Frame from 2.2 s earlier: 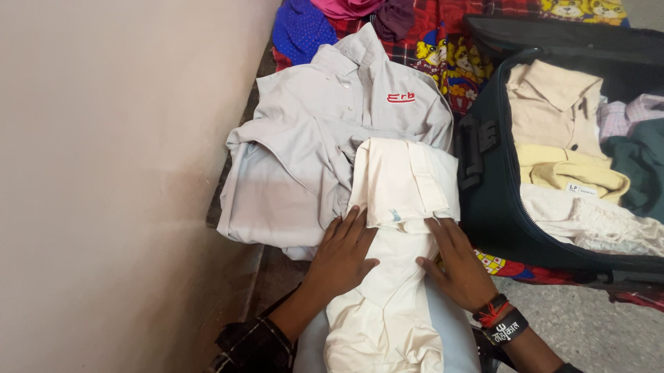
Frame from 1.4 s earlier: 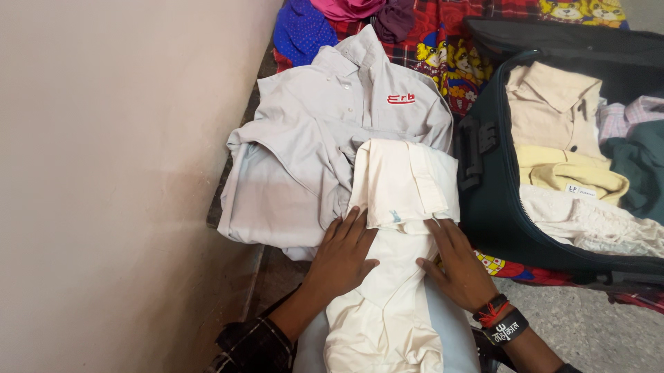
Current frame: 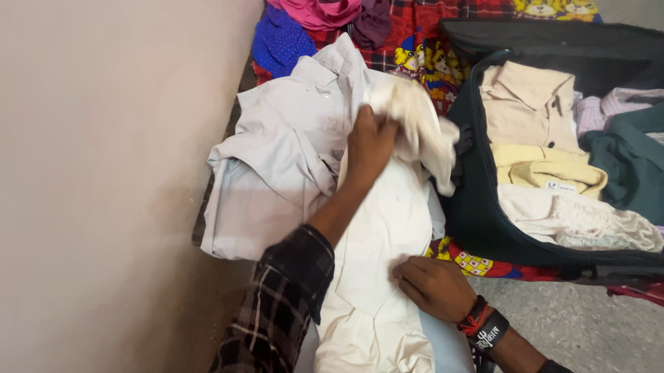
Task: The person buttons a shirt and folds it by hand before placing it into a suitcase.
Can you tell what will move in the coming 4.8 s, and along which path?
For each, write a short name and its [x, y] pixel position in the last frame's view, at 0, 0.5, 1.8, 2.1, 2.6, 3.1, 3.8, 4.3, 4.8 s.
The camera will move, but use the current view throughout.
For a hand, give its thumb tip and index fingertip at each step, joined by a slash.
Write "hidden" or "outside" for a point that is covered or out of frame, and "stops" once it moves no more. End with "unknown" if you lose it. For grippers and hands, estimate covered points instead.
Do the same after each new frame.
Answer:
white button-up shirt: [382, 228] [384, 233] [387, 234] [382, 236] [353, 250] [344, 253] [354, 243] [355, 246] [394, 246]
left hand: [394, 119]/[380, 117] [362, 267]/[360, 240] [386, 350]/[395, 336] [344, 294]/[337, 293] [227, 286]/[215, 290] [164, 280]/[158, 272] [319, 248]/[304, 223] [366, 208]/[349, 188] [481, 147]/[486, 114]
right hand: [400, 283]/[400, 276] [406, 264]/[404, 247] [410, 252]/[424, 214] [424, 243]/[427, 220] [386, 187]/[382, 169] [299, 198]/[293, 160] [425, 174]/[427, 165] [491, 337]/[491, 329] unknown

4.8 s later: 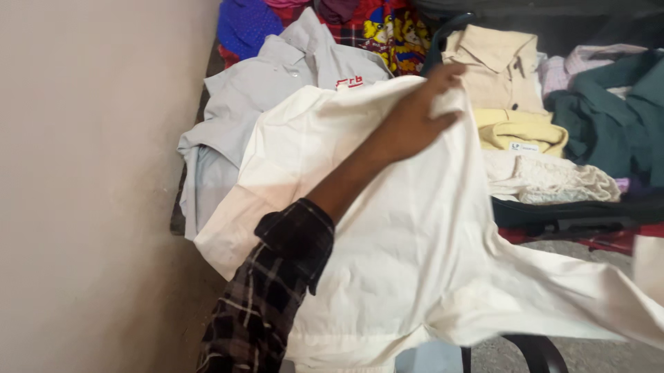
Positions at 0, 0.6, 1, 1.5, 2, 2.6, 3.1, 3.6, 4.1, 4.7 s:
white button-up shirt: [368, 223] [350, 216] [349, 214] [349, 204] [363, 312] [316, 146] [328, 168] [328, 208] [325, 192] [330, 189]
left hand: [450, 115]/[453, 79] [293, 353]/[314, 312] [290, 299]/[293, 288] [302, 284]/[296, 290] [232, 296]/[242, 275] [267, 173]/[247, 154] [269, 242]/[263, 239] [235, 272]/[225, 257] [304, 300]/[293, 278] [338, 292]/[322, 272]

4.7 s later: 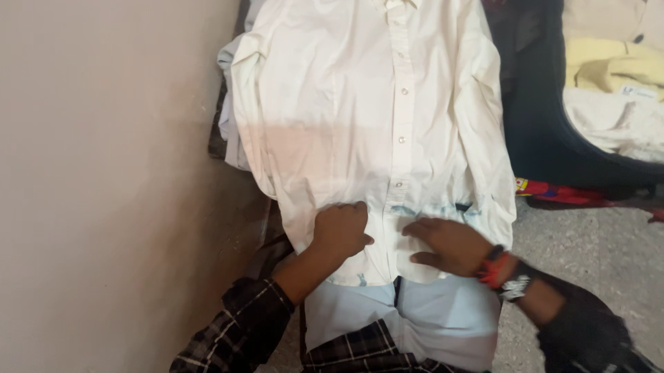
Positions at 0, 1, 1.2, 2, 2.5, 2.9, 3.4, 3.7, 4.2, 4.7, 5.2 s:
white button-up shirt: [376, 135] [374, 136] [371, 136] [373, 140] [373, 145] [373, 137] [369, 137] [364, 134] [364, 138] [354, 142] [351, 141]
left hand: [370, 243]/[355, 221] [381, 249]/[375, 223] [389, 249]/[390, 212] [400, 228]/[392, 208] [394, 219]/[388, 224] [393, 210]/[387, 218] [376, 242]/[362, 235] [347, 244]/[350, 238] [350, 261]/[353, 249] [397, 241]/[380, 235] [399, 236]/[379, 236]
right hand: [413, 251]/[411, 227] [445, 223]/[452, 197] [428, 239]/[427, 218] [407, 256]/[403, 223] [410, 258]/[404, 230] [412, 258]/[407, 234] [421, 256]/[419, 224] [423, 245]/[425, 233] [391, 228]/[395, 219] [402, 238]/[407, 240] [411, 233]/[411, 232]

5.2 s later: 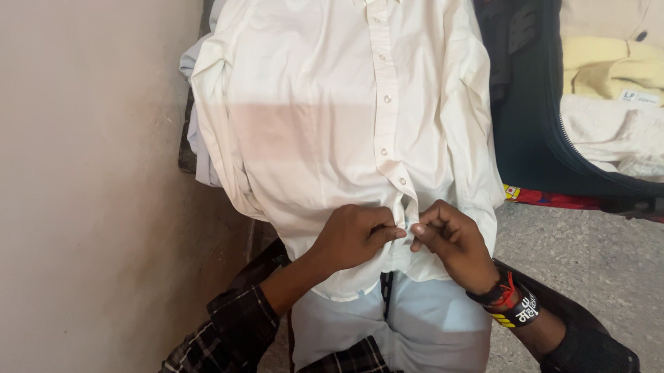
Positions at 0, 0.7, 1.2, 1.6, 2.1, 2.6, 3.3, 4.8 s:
left hand: [404, 235]/[383, 234] [404, 237]/[385, 237] [404, 240]/[387, 241] [412, 267]/[399, 260] [398, 198]/[393, 207] [403, 205]/[397, 215] [402, 208]/[401, 215] [404, 213]/[406, 213]
right hand: [416, 231]/[416, 230] [415, 230]/[416, 228] [428, 217]/[429, 214] [408, 227]/[422, 202] [408, 212]/[406, 206] [410, 216]/[409, 214] [417, 211]/[417, 212] [415, 209]/[415, 208]

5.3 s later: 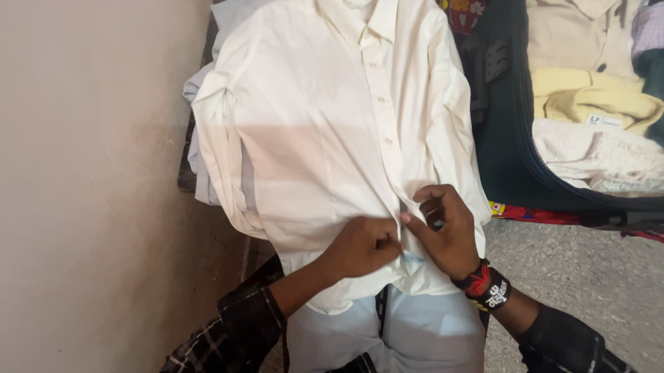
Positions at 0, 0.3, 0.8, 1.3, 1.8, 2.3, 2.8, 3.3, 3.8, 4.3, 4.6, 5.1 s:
white button-up shirt: [353, 155] [359, 157] [357, 159] [354, 160] [355, 163] [355, 162] [357, 165] stops
left hand: [399, 249]/[387, 251] [406, 271]/[387, 270] [407, 236]/[386, 233] [403, 243]/[387, 247] [394, 217]/[379, 232] [394, 218]/[388, 233] [399, 221]/[401, 230] [402, 223]/[401, 233] [403, 227]/[400, 238] [402, 225]/[391, 241] [400, 226]/[408, 228] [400, 227]/[381, 241]
right hand: [405, 216]/[418, 198] [405, 217]/[414, 210] [403, 227]/[405, 221] [401, 225]/[399, 217] [401, 230]/[398, 217] [406, 224]/[403, 222] [409, 222]/[408, 223] [410, 221]/[409, 222] [414, 223]/[414, 224] [413, 222]/[410, 217] [409, 222]/[408, 222] [430, 208]/[435, 194]

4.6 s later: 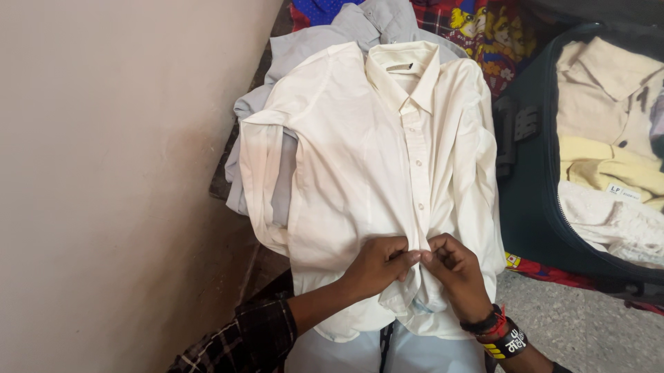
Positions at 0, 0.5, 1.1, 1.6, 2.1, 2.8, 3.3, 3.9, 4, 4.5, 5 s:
left hand: [418, 256]/[423, 259] [416, 256]/[396, 269] [428, 293]/[401, 295] [430, 275]/[405, 250] [423, 271]/[410, 258] [419, 263]/[402, 259] [417, 265]/[400, 263] [399, 248]/[404, 229] [397, 248]/[404, 232] [401, 280]/[411, 268] [417, 267]/[413, 255]
right hand: [424, 254]/[422, 253] [446, 243]/[452, 231] [435, 246]/[439, 239] [427, 263]/[424, 261] [433, 258]/[432, 257] [426, 257]/[426, 260] [426, 257]/[431, 262] [435, 251]/[435, 245] [437, 251]/[439, 244] [426, 256]/[440, 240] [432, 253]/[438, 244]

